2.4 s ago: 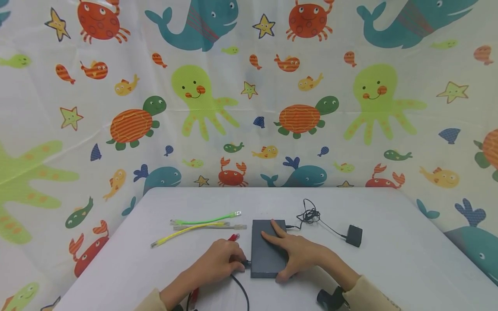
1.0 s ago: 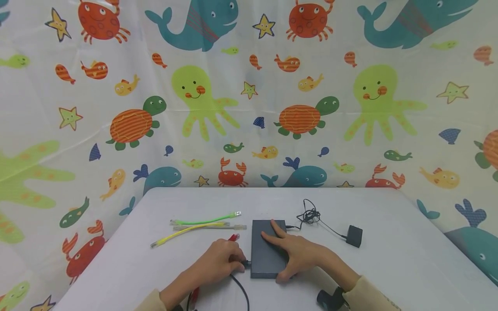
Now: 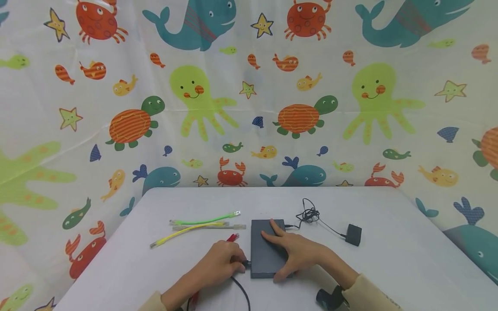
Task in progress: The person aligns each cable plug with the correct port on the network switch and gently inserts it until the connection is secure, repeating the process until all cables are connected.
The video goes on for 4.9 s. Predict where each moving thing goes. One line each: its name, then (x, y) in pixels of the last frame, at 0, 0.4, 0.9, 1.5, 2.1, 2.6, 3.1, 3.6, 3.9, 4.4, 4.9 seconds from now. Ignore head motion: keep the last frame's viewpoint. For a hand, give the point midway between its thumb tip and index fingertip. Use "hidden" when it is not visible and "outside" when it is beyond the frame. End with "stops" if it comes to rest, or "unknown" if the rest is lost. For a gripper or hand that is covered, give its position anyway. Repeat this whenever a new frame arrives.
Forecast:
red network cable: (232, 238) (232, 238) (232, 238) (232, 238) (210, 256) (232, 224) (241, 245) (243, 251) stops
yellow network cable: (188, 229) (188, 229) (188, 229) (188, 229) (188, 229) (188, 229) (197, 240) (195, 244) stops
left hand: (242, 267) (242, 266) (241, 265) (224, 243) (231, 239) (232, 230) (239, 249) (240, 252) stops

